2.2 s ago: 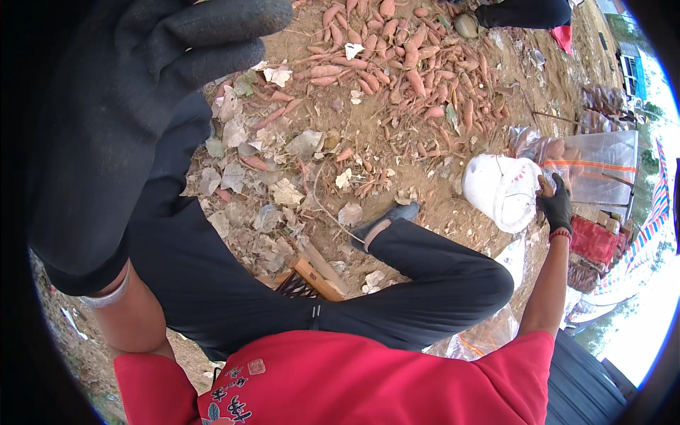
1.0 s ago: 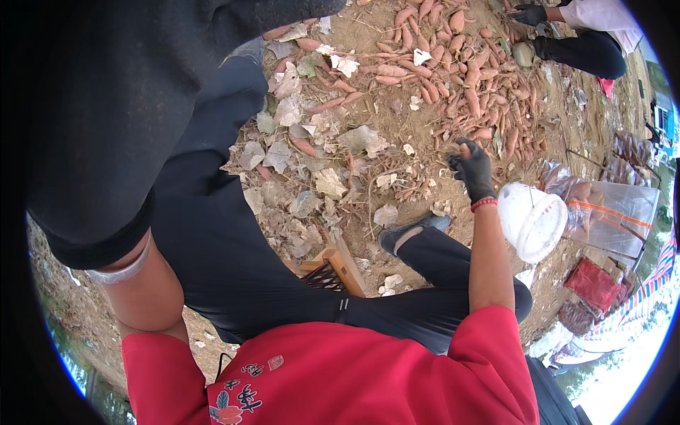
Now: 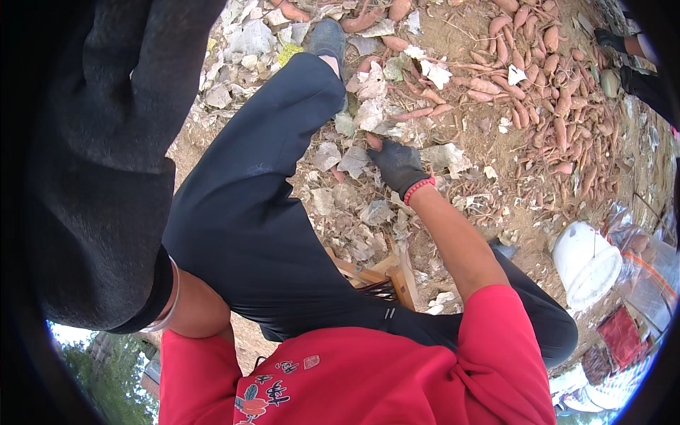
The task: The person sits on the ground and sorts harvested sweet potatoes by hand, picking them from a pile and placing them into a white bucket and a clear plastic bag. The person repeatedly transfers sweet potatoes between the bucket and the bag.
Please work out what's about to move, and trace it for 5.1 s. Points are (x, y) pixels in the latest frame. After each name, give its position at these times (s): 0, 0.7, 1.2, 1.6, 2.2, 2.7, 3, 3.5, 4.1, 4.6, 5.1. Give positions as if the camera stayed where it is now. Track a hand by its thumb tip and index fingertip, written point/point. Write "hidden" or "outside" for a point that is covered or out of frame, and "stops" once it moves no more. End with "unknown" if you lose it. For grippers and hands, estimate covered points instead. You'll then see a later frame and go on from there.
tapered sweet potato: (374, 141) (333, 158) (614, 260) hidden hidden hidden hidden hidden hidden hidden hidden
few short sweet potatoes: hidden hidden hidden hidden hidden (363, 60) (357, 60) (357, 60) (354, 75) (603, 157) hidden
right hand: (363, 160)/(370, 152) (338, 180)/(339, 174) (573, 254)/(587, 243) (606, 244)/(613, 227) (400, 102)/(388, 88) (377, 84)/(384, 66) (367, 180)/(364, 169) (380, 68)/(374, 56) (371, 81)/(367, 68) (583, 171)/(590, 145) (590, 205)/(604, 176)

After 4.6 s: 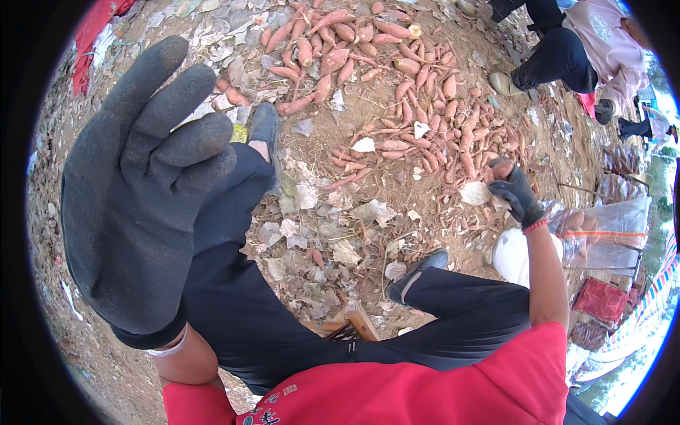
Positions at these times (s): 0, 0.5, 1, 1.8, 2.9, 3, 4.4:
handful of slender sweet potatoes: (393, 148) (393, 148) (376, 148) (577, 251) hidden hidden hidden
handful of small sweet potatoes: hidden hidden hidden (349, 158) (349, 158) (349, 158) (347, 173)
left hand: (89, 137)/(153, 63) (121, 102)/(207, 31) (120, 116)/(185, 48) (144, 72)/(231, 20) (127, 186)/(116, 134) (128, 182)/(119, 132) (111, 143)/(170, 77)
right hand: (490, 187)/(492, 165) (509, 211)/(515, 183) (383, 158)/(370, 129) (562, 255)/(577, 242) (436, 170)/(437, 159) (444, 169)/(445, 161) (352, 179)/(348, 164)

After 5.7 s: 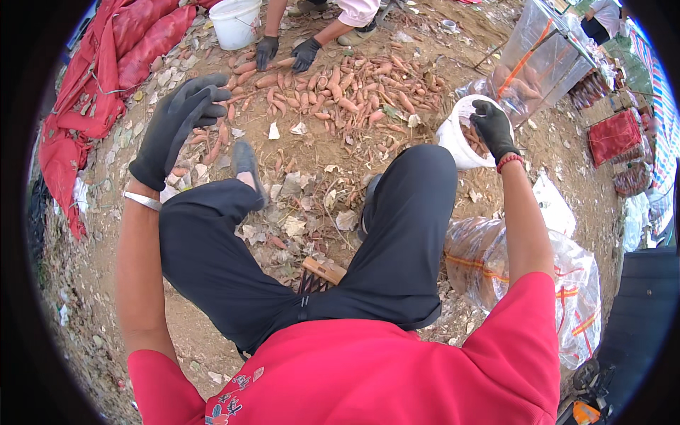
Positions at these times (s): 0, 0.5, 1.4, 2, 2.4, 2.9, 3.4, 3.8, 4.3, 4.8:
large bunch of sweet potatoes: hidden (332, 96) (342, 104) (342, 107) (400, 70) (461, 104) hidden hidden hidden hidden
left hand: (207, 89)/(223, 78) (296, 116)/(289, 119) (345, 92)/(334, 97) (346, 106)/(339, 108) (403, 95)/(393, 73) (453, 114)/(450, 85) (292, 117)/(276, 102) (317, 104)/(296, 91) (315, 113)/(298, 98) (329, 110)/(311, 103)
right hand: (470, 113)/(473, 103) (367, 118)/(381, 110) (364, 99)/(365, 108) (352, 101)/(341, 113) (408, 102)/(404, 94) (493, 130)/(503, 118) (399, 113)/(407, 102) (364, 98)/(374, 88) (343, 112)/(350, 96) (344, 98)/(349, 105)

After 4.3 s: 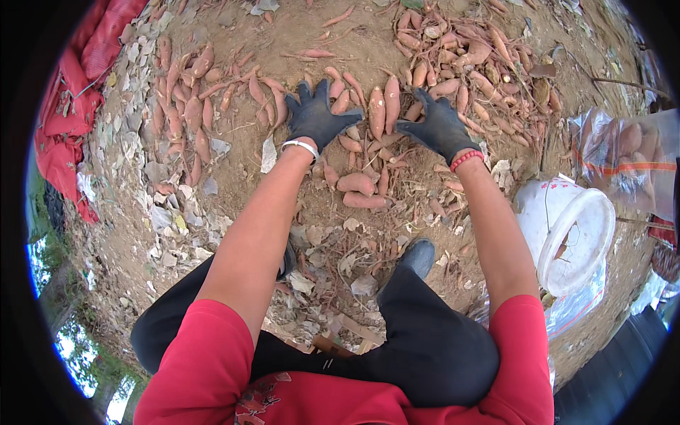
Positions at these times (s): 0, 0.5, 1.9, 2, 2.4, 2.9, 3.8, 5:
bunch of sweet potatoes: (367, 115) (381, 127) (569, 256) (569, 256) hidden hidden hidden hidden
bunch of stubby sweet potatoes: (360, 189) (360, 189) (360, 189) (362, 185) (370, 172) (383, 171) (572, 250) hidden
left hand: (353, 118)/(326, 83) (376, 122)/(349, 95) (475, 224)/(476, 169) (395, 207)/(378, 158) (370, 192)/(346, 141) (380, 189)/(380, 158) (456, 178)/(464, 126) (253, 194)/(243, 207)
right hand: (401, 129)/(420, 93) (406, 112)/(415, 109) (581, 273)/(606, 260) (508, 237)/(534, 210) (396, 180)/(417, 143) (376, 169)/(387, 151) (556, 292)/(574, 286) (465, 214)/(468, 203)

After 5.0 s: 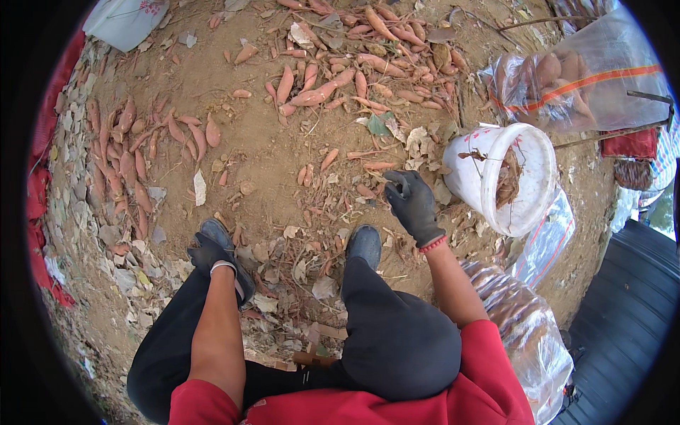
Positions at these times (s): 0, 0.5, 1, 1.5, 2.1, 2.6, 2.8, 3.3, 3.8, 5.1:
long sweet potato: (322, 91) (322, 91) (368, 125) hidden hidden hidden hidden hidden hidden hidden
left hand: (194, 235)/(190, 250) (198, 235)/(190, 251) (200, 236)/(193, 252) (197, 231)/(194, 248) (196, 233)/(193, 248) (196, 232)/(194, 247) (197, 231)/(195, 247) (199, 231)/(197, 246) (198, 232)/(196, 247) (222, 135)/(188, 110)
right hand: (389, 187)/(389, 177) (348, 119)/(339, 98) (373, 126)/(355, 125) (393, 186)/(388, 169) (450, 200)/(442, 194) (376, 203)/(383, 184) (350, 192)/(354, 171) (402, 145)/(407, 132) (432, 173)/(420, 138) (305, 166)/(299, 143)

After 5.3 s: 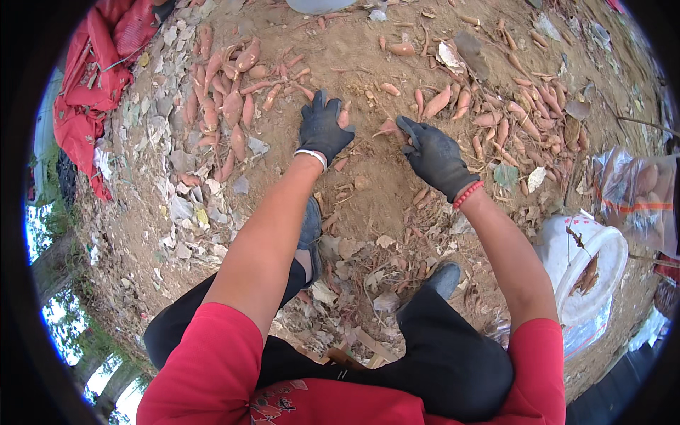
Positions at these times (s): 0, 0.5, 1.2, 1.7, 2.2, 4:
handful of curved sweet potatoes: (334, 114) (329, 131) (591, 280) (587, 270) hidden hidden
handful of thin sweet potatoes: (397, 130) (400, 125) (591, 313) hidden hidden hidden
plump sweet potato: hidden hidden hidden (527, 121) (496, 124) (454, 130)
left hand: (349, 122)/(337, 104) (326, 124)/(326, 109) (586, 297)/(626, 267) (286, 199)/(259, 195) (290, 202)/(270, 196) (298, 200)/(278, 193)
right hand: (411, 148)/(401, 122) (389, 135)/(385, 136) (593, 331)/(595, 291) (559, 154)/(582, 160) (489, 129)/(503, 129) (483, 95)/(496, 84)

